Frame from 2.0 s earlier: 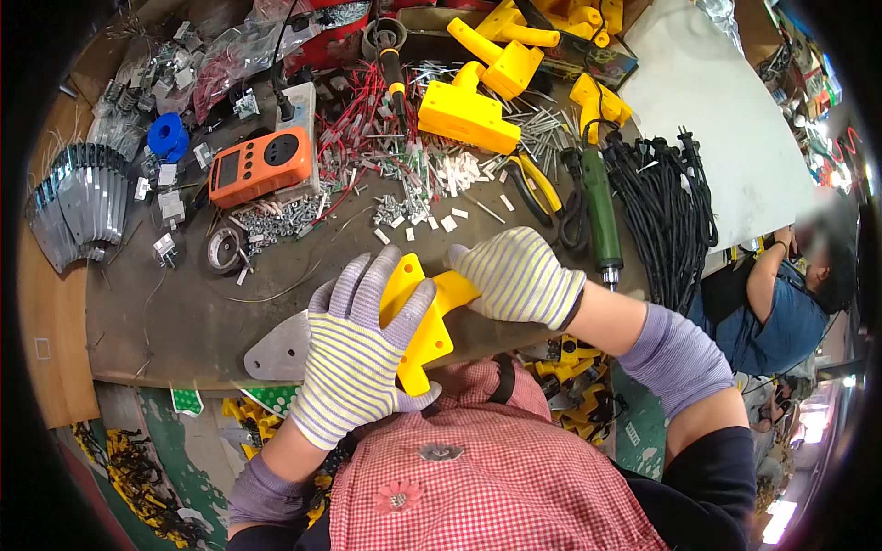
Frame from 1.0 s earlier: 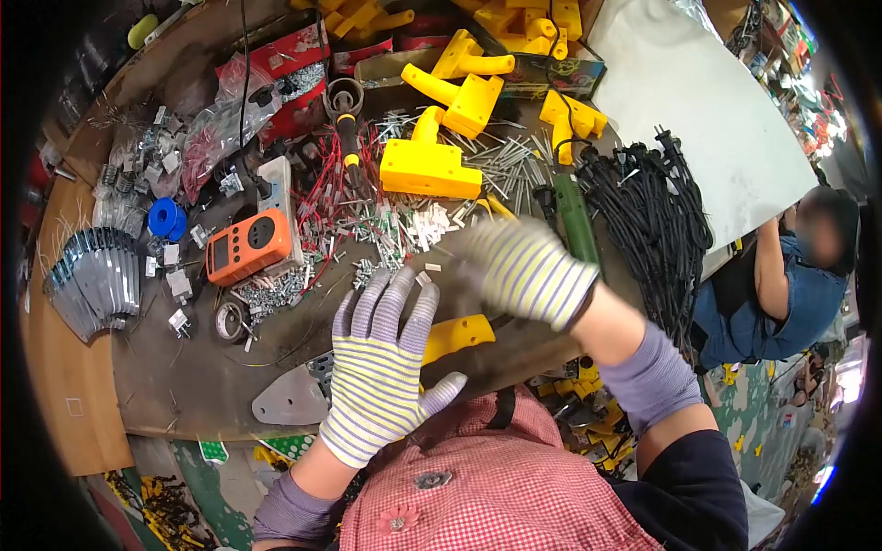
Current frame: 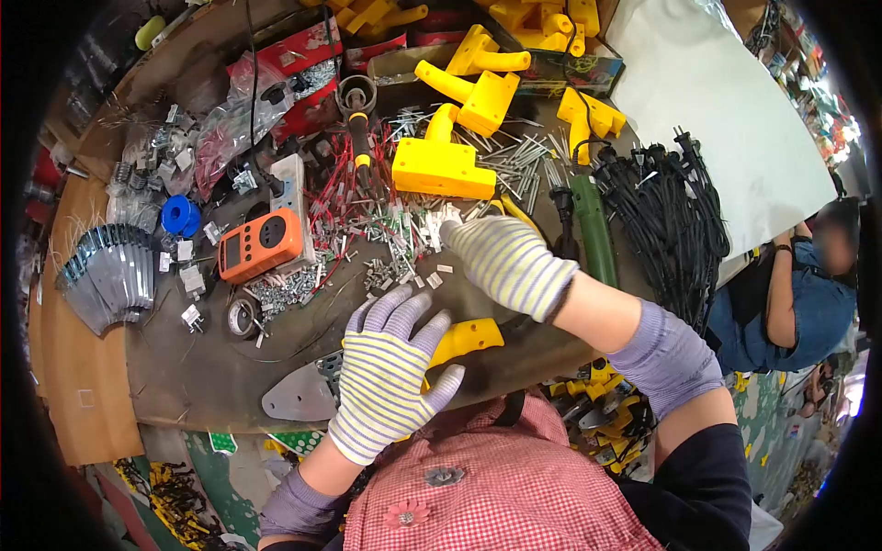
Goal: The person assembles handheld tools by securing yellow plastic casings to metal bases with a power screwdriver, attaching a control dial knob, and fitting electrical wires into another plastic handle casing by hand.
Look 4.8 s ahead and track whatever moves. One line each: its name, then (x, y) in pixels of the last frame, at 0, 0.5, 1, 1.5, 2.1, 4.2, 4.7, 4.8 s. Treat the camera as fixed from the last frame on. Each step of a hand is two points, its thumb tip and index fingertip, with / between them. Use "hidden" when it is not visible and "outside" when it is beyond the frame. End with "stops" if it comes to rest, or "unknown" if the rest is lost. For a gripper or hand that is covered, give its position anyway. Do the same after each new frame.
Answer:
yellow handheld tool with metal plate: (416, 360) (385, 365) stops
long steel bolt: hidden (411, 314) (434, 364) (431, 376) (419, 377) stops
long steel bolt: hidden (393, 304) (377, 304) (396, 325) stops
left hand: (452, 373)/(442, 320) (388, 316)/(386, 291) (393, 301)/(402, 296) (371, 290)/(375, 283) (341, 248)/(341, 248) (360, 344)/(343, 315) (343, 347)/(336, 332) (340, 347)/(333, 332)
right hand: (466, 253)/(461, 237) (423, 329)/(404, 294) (448, 359)/(448, 331) (457, 373)/(457, 367) (392, 283)/(376, 273) (397, 301)/(394, 270) (386, 316)/(376, 283) (381, 319)/(370, 290)

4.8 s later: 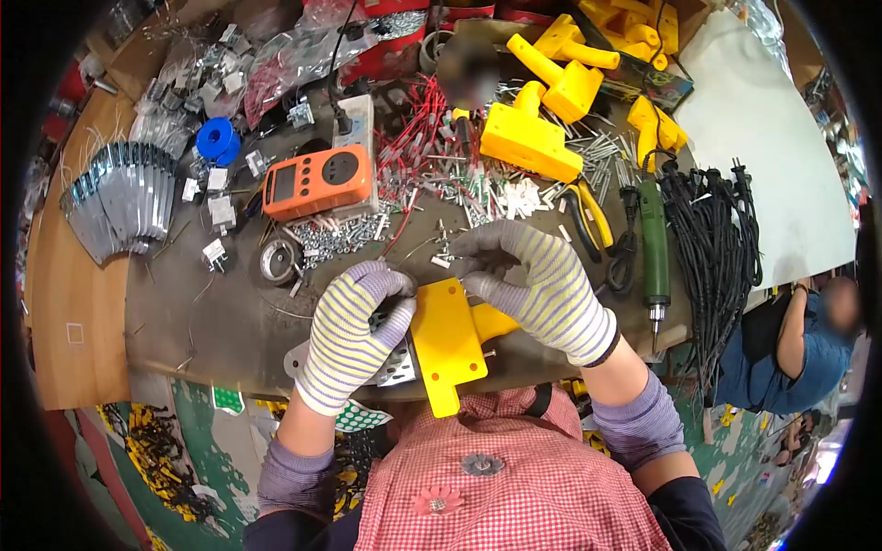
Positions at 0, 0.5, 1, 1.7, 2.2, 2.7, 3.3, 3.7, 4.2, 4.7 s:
left hand: (406, 308)/(404, 290) (408, 311)/(404, 290) (403, 306)/(401, 291) (399, 297)/(407, 273) (436, 234)/(429, 232) (399, 264)/(399, 245) (422, 363)/(418, 348) (407, 246)/(408, 230) (415, 199)/(414, 198) (418, 195)/(417, 190)
right hand: (470, 282)/(462, 248) (455, 299)/(438, 283) (475, 234)/(466, 219) (483, 231)/(469, 213) (493, 368)/(488, 353) (473, 220)/(457, 205) (457, 216)/(441, 203) (477, 217)/(459, 193) (574, 327)/(587, 266) (552, 322)/(543, 285)

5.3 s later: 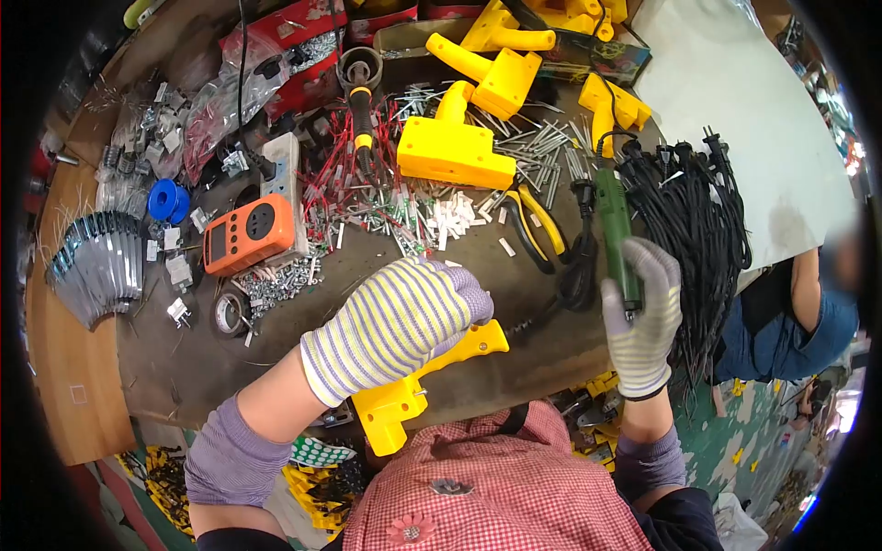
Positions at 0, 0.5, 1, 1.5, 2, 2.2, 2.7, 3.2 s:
yellow handheld tool with metal plate: (389, 386) (389, 386) (389, 386) (385, 366) stops
green electric screwdriver: (616, 238) (618, 236) (614, 234) (705, 355) (646, 430) (634, 445) (663, 397) (640, 385)
left hand: (464, 337)/(473, 317) (454, 336)/(481, 319) (452, 326)/(466, 292) (484, 374)/(476, 336) (468, 373)/(469, 338) (467, 371)/(470, 335) (480, 369)/(472, 337) (479, 368)/(471, 336)
right hand: (614, 282)/(628, 247) (612, 276)/(634, 235) (608, 278)/(638, 214) (729, 401)/(674, 243) (605, 464)/(572, 366) (576, 476)/(559, 391) (582, 406)/(566, 353) (569, 413)/(562, 322)

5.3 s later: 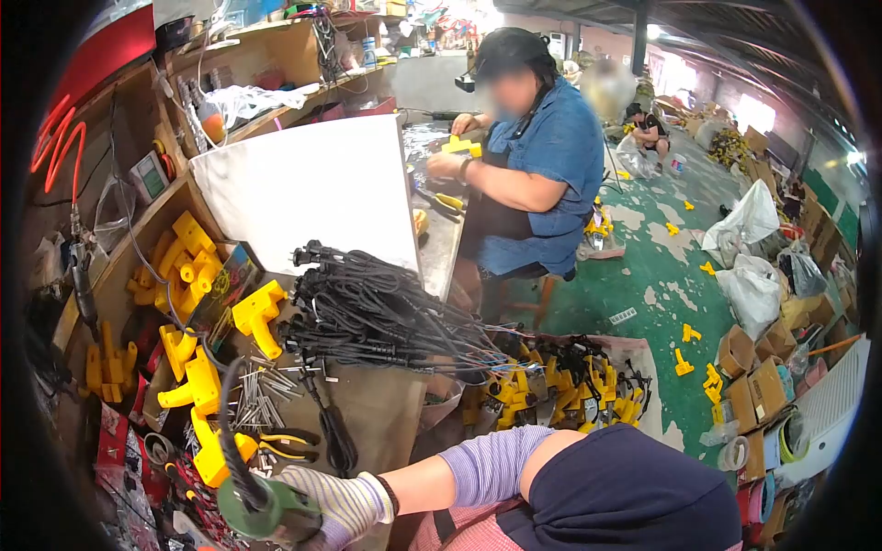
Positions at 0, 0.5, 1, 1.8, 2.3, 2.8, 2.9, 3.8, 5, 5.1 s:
green electric screwdriver: hidden hidden (297, 522) outside outside outside outside outside outside outside

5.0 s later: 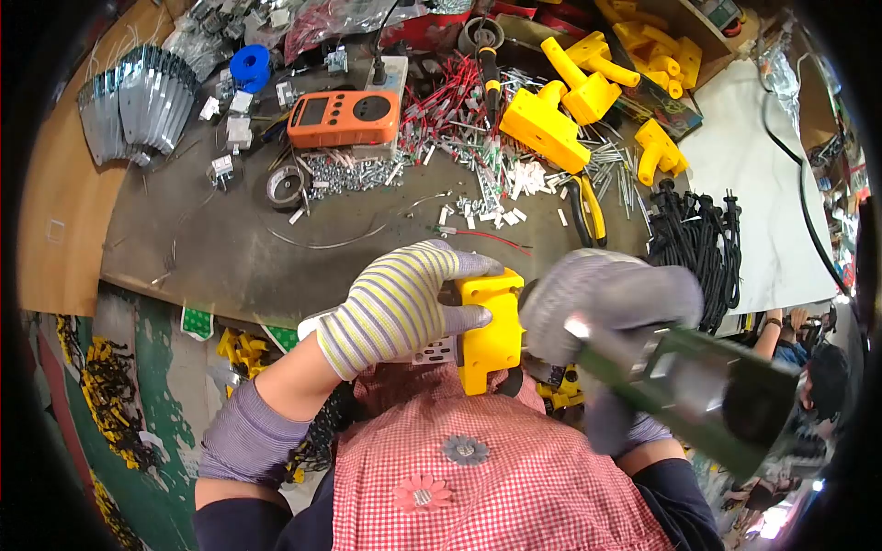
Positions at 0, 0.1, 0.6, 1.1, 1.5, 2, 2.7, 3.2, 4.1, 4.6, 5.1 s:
yellow handheld tool with metal plate: (489, 324) (479, 313) (480, 311) (478, 308) stops
green electric screwdriver: (668, 382) (714, 333) (649, 280) (631, 272) (631, 276) (640, 284) (621, 277) (622, 278) (619, 279) stops
left hand: (478, 319)/(487, 268) (465, 309)/(475, 255) (464, 314)/(458, 255) (466, 313)/(457, 255) (368, 219)/(370, 184) (389, 266)/(386, 220) (428, 313)/(426, 267) (349, 239)/(343, 231) (408, 292)/(409, 286) (415, 304)/(416, 284) (418, 306)/(422, 282)
right hand: (628, 406)/(601, 309) (718, 357)/(680, 251) (702, 265)/(682, 251) (687, 256)/(663, 240) (685, 260)/(662, 236) (699, 272)/(678, 248) (682, 260)/(658, 241) (682, 263)/(658, 238) (681, 261)/(656, 245) (667, 245)/(648, 243) (669, 246)/(648, 240)

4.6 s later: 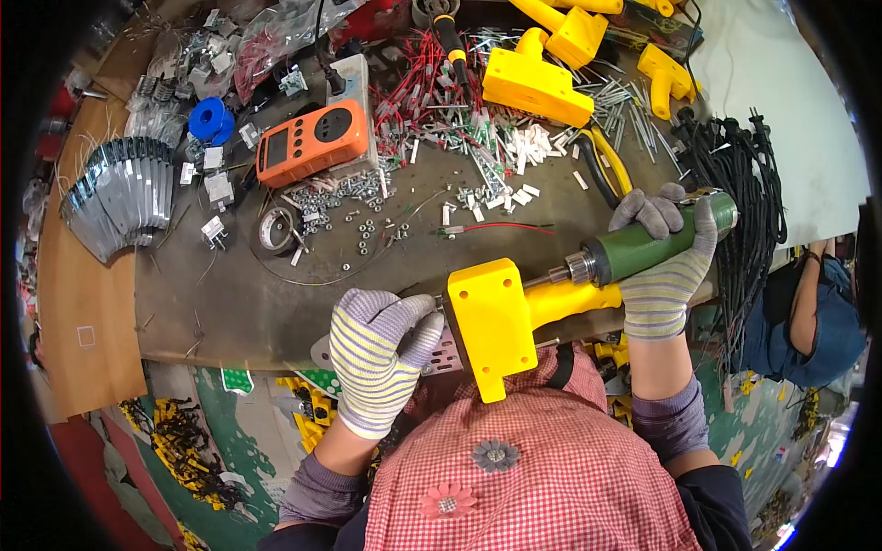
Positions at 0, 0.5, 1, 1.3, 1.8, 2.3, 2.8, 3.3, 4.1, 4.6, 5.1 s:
green electric screwdriver: (650, 242) (650, 240) (648, 245) (665, 248) (684, 315) (663, 319) (667, 319) (667, 316) (665, 314) (663, 316) (673, 311)
left hand: (433, 324)/(426, 306) (436, 326)/(432, 303) (430, 323)/(435, 306) (427, 314)/(437, 305) (429, 319)/(435, 305) (321, 279)/(320, 271) (341, 267)/(338, 263) (441, 375)/(434, 374) (450, 377)/(442, 365) (443, 379)/(450, 371) (451, 383)/(439, 344)
right hand: (704, 197)/(681, 198) (706, 197)/(682, 194) (702, 205)/(682, 190) (732, 212)/(706, 194) (743, 294)/(720, 278) (725, 296)/(705, 275) (727, 291)/(703, 270) (727, 288)/(702, 268) (724, 284)/(699, 275) (728, 293)/(701, 279) (730, 286)/(700, 267)

